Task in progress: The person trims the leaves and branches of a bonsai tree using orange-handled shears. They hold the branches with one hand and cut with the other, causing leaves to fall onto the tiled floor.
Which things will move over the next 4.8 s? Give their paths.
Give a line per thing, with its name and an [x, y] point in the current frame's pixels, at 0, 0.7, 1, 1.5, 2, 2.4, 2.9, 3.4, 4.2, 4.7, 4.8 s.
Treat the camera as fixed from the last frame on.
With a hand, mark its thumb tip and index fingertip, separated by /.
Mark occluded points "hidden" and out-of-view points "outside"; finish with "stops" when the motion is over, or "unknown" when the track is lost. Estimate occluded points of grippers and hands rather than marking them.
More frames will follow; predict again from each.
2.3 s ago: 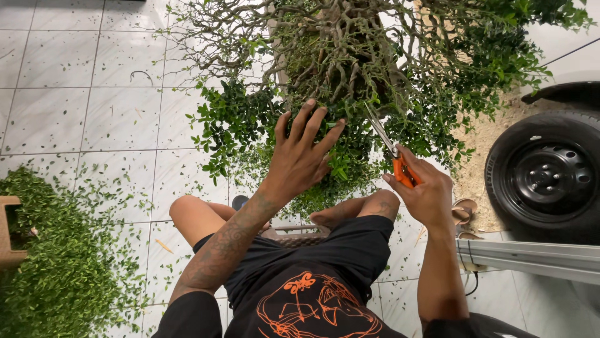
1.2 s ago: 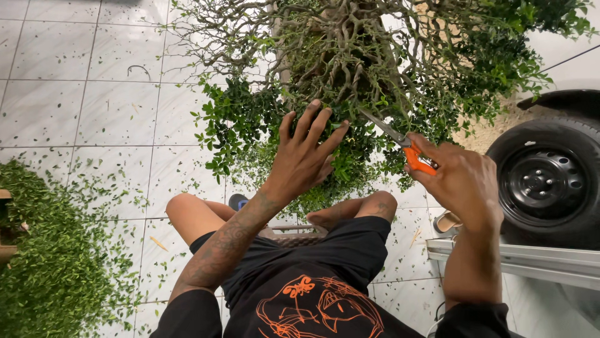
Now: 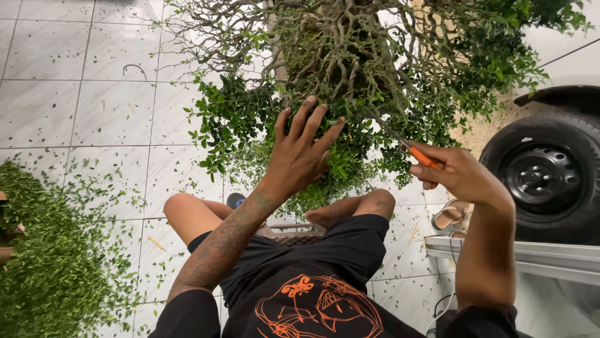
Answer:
orange-handled shears: [406, 145] [402, 142] [400, 138] [397, 136] [396, 135] [403, 141] [411, 177] [387, 166] [387, 161] [388, 166] [387, 166]
left hand: [322, 150]/[341, 121] [325, 150]/[340, 120] [322, 150]/[340, 121] [324, 149]/[341, 120] [323, 149]/[341, 120] [323, 150]/[342, 121] [337, 160]/[346, 125] [330, 150]/[337, 119] [331, 150]/[336, 122] [332, 153]/[340, 115] [330, 153]/[332, 111]
right hand: [412, 171]/[405, 143] [411, 164]/[398, 155] [407, 161]/[401, 162] [407, 160]/[393, 141] [406, 158]/[395, 135] [411, 167]/[403, 138] [398, 203]/[414, 168] [382, 190]/[390, 156] [377, 185]/[391, 152] [378, 190]/[390, 158] [377, 191]/[390, 158]

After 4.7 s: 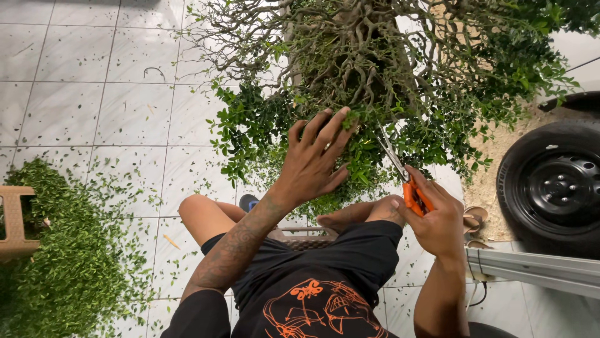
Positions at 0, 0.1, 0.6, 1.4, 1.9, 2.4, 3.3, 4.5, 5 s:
orange-handled shears: [405, 176] [404, 176] [395, 163] [381, 161] [387, 159] [382, 159] [392, 158] [368, 167] [370, 168]
left hand: [348, 161]/[357, 124] [346, 160]/[349, 120] [347, 161]/[330, 110] [350, 162]/[330, 111] [346, 161]/[325, 111] [347, 163]/[324, 110] [346, 160]/[319, 108] [345, 165]/[326, 111] [351, 167]/[326, 108]
right hand: [394, 200]/[407, 167] [393, 201]/[407, 168] [383, 192]/[396, 156] [373, 189]/[382, 152] [377, 186]/[389, 150] [374, 185]/[385, 149] [386, 189]/[400, 150] [362, 194]/[374, 164] [364, 198]/[379, 163]

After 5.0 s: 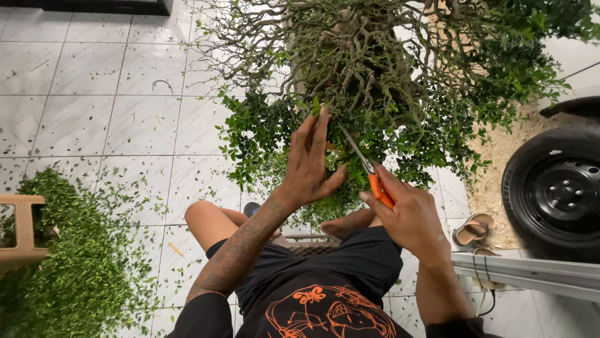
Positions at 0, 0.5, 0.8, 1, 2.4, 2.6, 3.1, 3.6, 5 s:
orange-handled shears: [369, 169] [368, 169] [374, 167] [373, 166] [373, 167] [374, 168] [370, 173] [369, 173] [397, 175]
left hand: [350, 167]/[326, 111] [351, 167]/[325, 111] [349, 170]/[324, 113] [350, 170]/[326, 114] [352, 169]/[326, 114] [352, 168]/[326, 115] [352, 169]/[325, 114] [350, 171]/[324, 114] [349, 154]/[349, 126]
right hand: [363, 198]/[378, 164] [364, 198]/[376, 165] [369, 195]/[381, 158] [368, 194]/[380, 158] [369, 198]/[377, 160] [370, 199]/[378, 161] [368, 201]/[376, 166] [366, 202]/[372, 166] [391, 199]/[401, 168]

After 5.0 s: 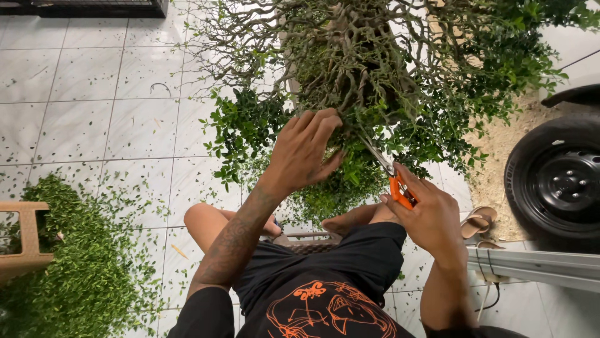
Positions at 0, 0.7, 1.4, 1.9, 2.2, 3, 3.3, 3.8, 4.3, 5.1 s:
orange-handled shears: [391, 172] [391, 171] [379, 163] [382, 162] [393, 168] [378, 174] [381, 172] [385, 168] [393, 167] [393, 164]
left hand: [341, 152]/[340, 124] [338, 140]/[331, 133] [337, 140]/[332, 133] [339, 141]/[332, 135] [339, 141]/[331, 135] [339, 142]/[333, 135] [338, 142]/[333, 136] stops
right hand: [385, 197]/[395, 164] [400, 202]/[401, 166] [370, 192]/[380, 160] [375, 190]/[383, 162] [385, 196]/[394, 165] [383, 190]/[366, 188] [385, 190]/[370, 192] [383, 189]/[378, 192] [403, 193]/[401, 160] [407, 186]/[402, 157]

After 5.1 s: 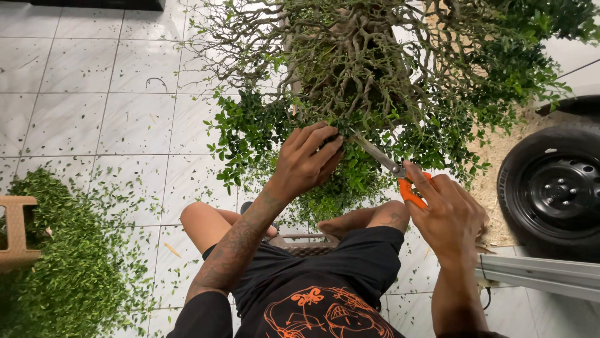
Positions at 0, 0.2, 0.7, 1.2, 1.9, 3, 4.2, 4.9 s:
orange-handled shears: [398, 172] [395, 169] [394, 168] [396, 169] [407, 165] [407, 169] [404, 161] [397, 154]
right hand: [411, 194]/[409, 165] [405, 188]/[403, 160] [402, 190]/[402, 158] [405, 191]/[405, 162] [434, 169]/[414, 152] [414, 192]/[415, 161] [411, 189]/[412, 154] [420, 186]/[410, 148]

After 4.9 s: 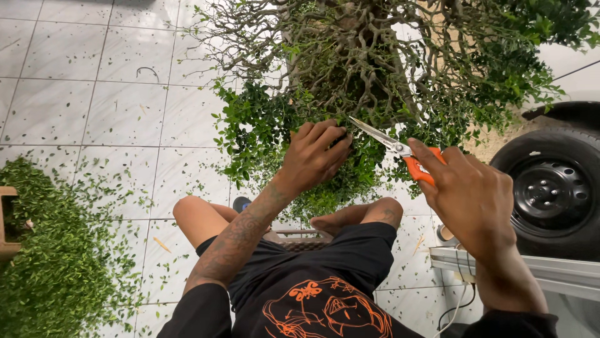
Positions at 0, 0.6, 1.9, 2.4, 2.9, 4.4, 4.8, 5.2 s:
orange-handled shears: [401, 149] [396, 145] [420, 161] [424, 170] [419, 188] [402, 154] [404, 149] [402, 154]
left hand: [350, 148]/[349, 137] [350, 149]/[351, 138] [352, 144]/[346, 119] [352, 141]/[332, 111] [348, 145]/[341, 113] [342, 152]/[350, 137] stops
right hand: [422, 181]/[414, 144] [428, 156]/[409, 134] [420, 190]/[434, 151] [417, 197]/[433, 157] [410, 218]/[422, 174] [409, 179]/[403, 150] [413, 172]/[404, 149] [414, 185]/[401, 153]

